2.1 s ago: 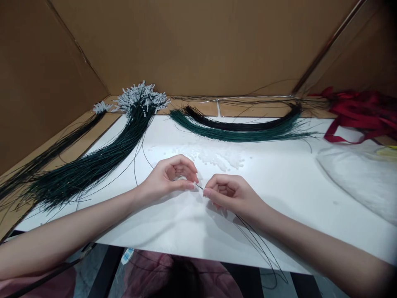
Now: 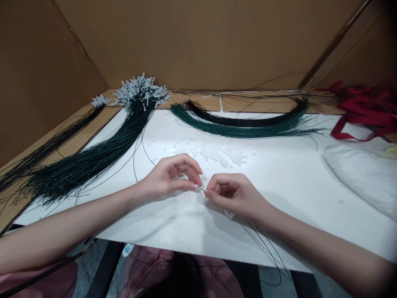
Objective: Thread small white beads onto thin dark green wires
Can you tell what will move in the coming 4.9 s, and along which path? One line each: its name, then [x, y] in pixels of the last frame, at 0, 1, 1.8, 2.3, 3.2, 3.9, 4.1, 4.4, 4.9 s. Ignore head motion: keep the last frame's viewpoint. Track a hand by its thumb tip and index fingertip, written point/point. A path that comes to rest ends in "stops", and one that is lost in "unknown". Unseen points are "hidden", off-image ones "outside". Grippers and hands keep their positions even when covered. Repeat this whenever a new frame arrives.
small bunch of thin dark green wires: [250, 224] [252, 226] [252, 226] [252, 228] [252, 230] stops

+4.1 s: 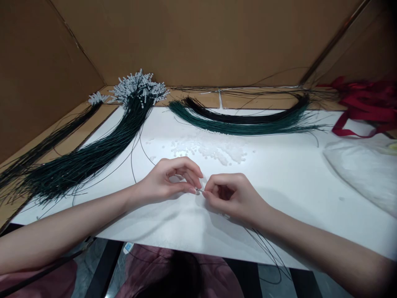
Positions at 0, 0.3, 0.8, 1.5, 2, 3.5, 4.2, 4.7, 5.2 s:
left hand: [198, 192]/[199, 179] [197, 192]/[200, 178] [198, 193]/[200, 179] [198, 193]/[200, 180] [197, 192]/[200, 180] [198, 195]/[201, 184] [199, 195]/[202, 183] [198, 196]/[203, 186] [198, 196]/[202, 186]

